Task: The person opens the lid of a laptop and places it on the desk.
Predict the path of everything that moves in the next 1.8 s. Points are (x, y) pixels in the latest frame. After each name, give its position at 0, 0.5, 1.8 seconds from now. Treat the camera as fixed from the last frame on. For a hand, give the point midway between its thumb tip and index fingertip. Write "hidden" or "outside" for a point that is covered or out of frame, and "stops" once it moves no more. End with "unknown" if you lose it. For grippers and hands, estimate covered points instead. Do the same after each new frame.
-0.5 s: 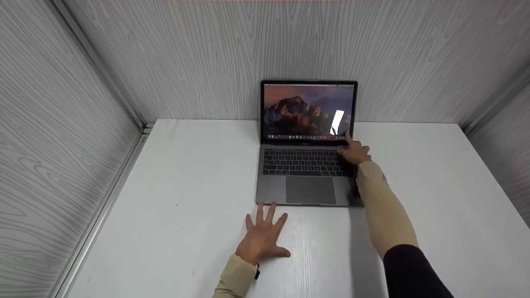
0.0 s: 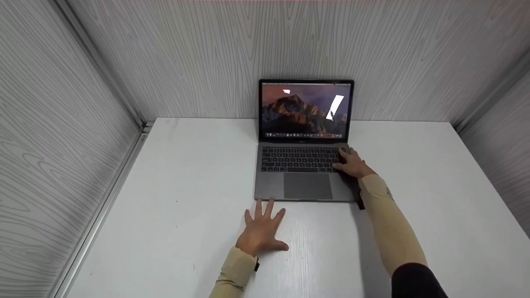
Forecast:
right hand: (333, 152) (340, 174) (345, 190)

